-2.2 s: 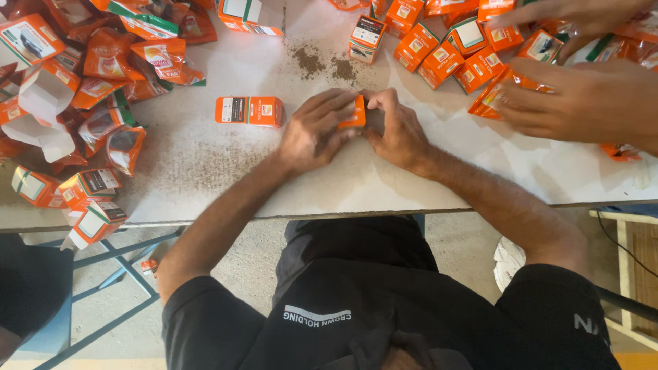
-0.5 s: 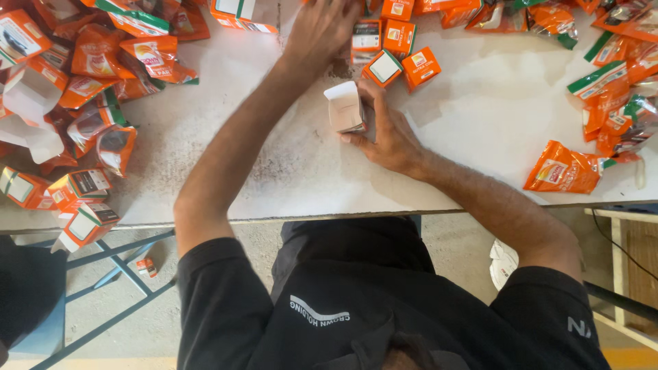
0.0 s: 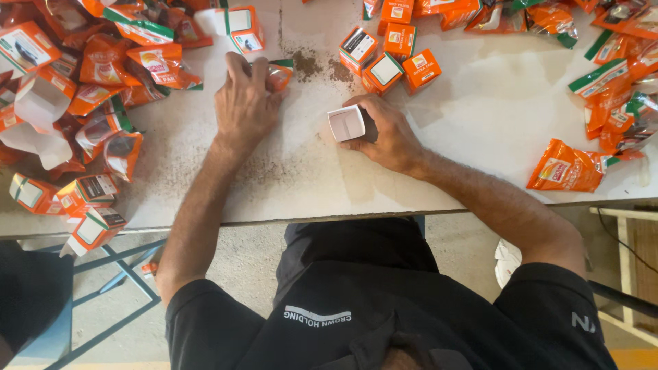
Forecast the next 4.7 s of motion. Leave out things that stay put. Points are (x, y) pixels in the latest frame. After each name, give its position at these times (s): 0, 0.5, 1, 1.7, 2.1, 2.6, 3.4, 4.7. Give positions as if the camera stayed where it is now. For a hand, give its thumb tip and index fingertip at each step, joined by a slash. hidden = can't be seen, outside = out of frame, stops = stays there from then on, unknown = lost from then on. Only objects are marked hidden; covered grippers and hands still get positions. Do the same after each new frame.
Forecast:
small orange carton: (347, 123) (355, 127) (347, 118) (337, 118) (338, 119) (340, 121) (366, 49) (464, 46)
small orange carton: (244, 30) (244, 30) (244, 30) (244, 30) (244, 30) (244, 30) (244, 30) (363, 94)
orange and green pouch: (276, 75) (358, 133) (354, 122) (336, 118) (336, 118) hidden hidden hidden
left hand: (277, 96)/(260, 65) (347, 142)/(342, 136) (346, 122)/(346, 109) (332, 125)/(337, 109) (338, 118)/(340, 108) (346, 137)/(344, 122) (358, 85)/(369, 37) (319, 32)/(326, 4)
right hand: (341, 144)/(350, 108) (352, 139)/(355, 107) (346, 146)/(353, 107) (350, 145)/(340, 110) (347, 142)/(354, 124) (349, 141)/(362, 118) (392, 98)/(395, 52) (360, 118)/(372, 73)

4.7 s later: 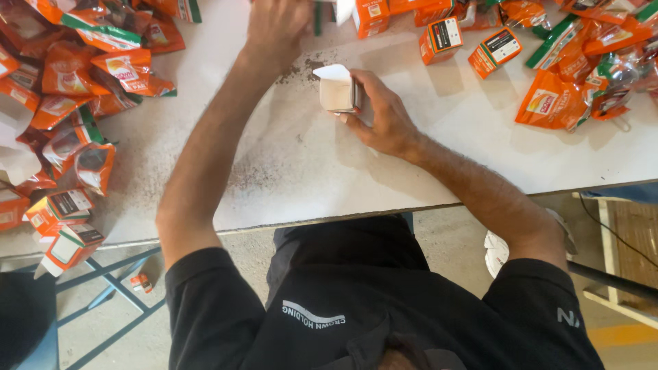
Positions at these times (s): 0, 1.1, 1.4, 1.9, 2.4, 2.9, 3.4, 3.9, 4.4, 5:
small orange carton: (340, 94) (320, 111) (321, 109) (319, 110) (320, 118) (322, 119) (322, 117) (322, 116) (326, 107) (418, 14)
small orange carton: hidden (314, 41) (314, 41) (314, 41) (314, 41) (314, 41) (314, 41) (314, 41) (314, 41) (376, 28)
orange and green pouch: (314, 15) (319, 111) (321, 105) (317, 111) hidden hidden hidden hidden hidden hidden
left hand: (296, 31)/(301, 3) (333, 126)/(327, 109) (319, 110)/(307, 94) (305, 113)/(316, 98) (314, 125)/(317, 102) (319, 122)/(318, 112) (322, 129)/(319, 110) (322, 133)/(320, 123) (322, 129)/(314, 105) (359, 83)/(370, 58)
right hand: (341, 117)/(350, 71) (327, 140)/(325, 99) (327, 138)/(329, 98) (329, 137)/(321, 103) (323, 135)/(333, 107) (324, 136)/(323, 116) (327, 122)/(327, 109) (329, 132)/(330, 125) (339, 123)/(341, 107) (378, 77)/(389, 46)

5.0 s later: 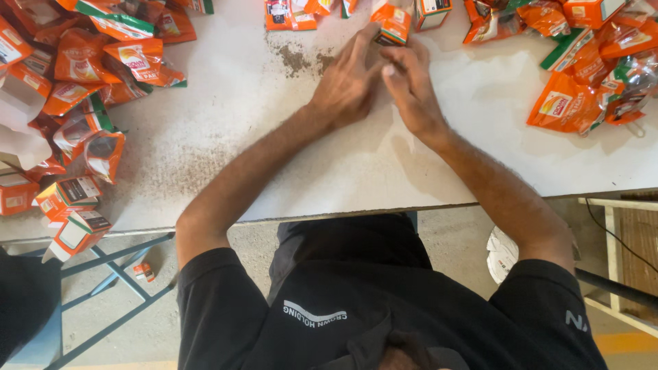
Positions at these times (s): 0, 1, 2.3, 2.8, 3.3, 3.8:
small orange carton: (392, 24) (337, 100) (329, 105) (329, 103) (333, 108) (338, 107)
orange and green pouch: hidden (286, 24) (342, 107) (336, 106) hidden hidden
left hand: (369, 80)/(381, 54) (291, 60)/(296, 30) (340, 99)/(326, 84) (322, 98)/(333, 89) (341, 127)/(340, 100) (337, 121)/(339, 114)
right hand: (388, 75)/(400, 43) (343, 123)/(350, 81) (342, 128)/(348, 83) (343, 124)/(338, 91) (347, 119)/(362, 96) (343, 121)/(358, 93)

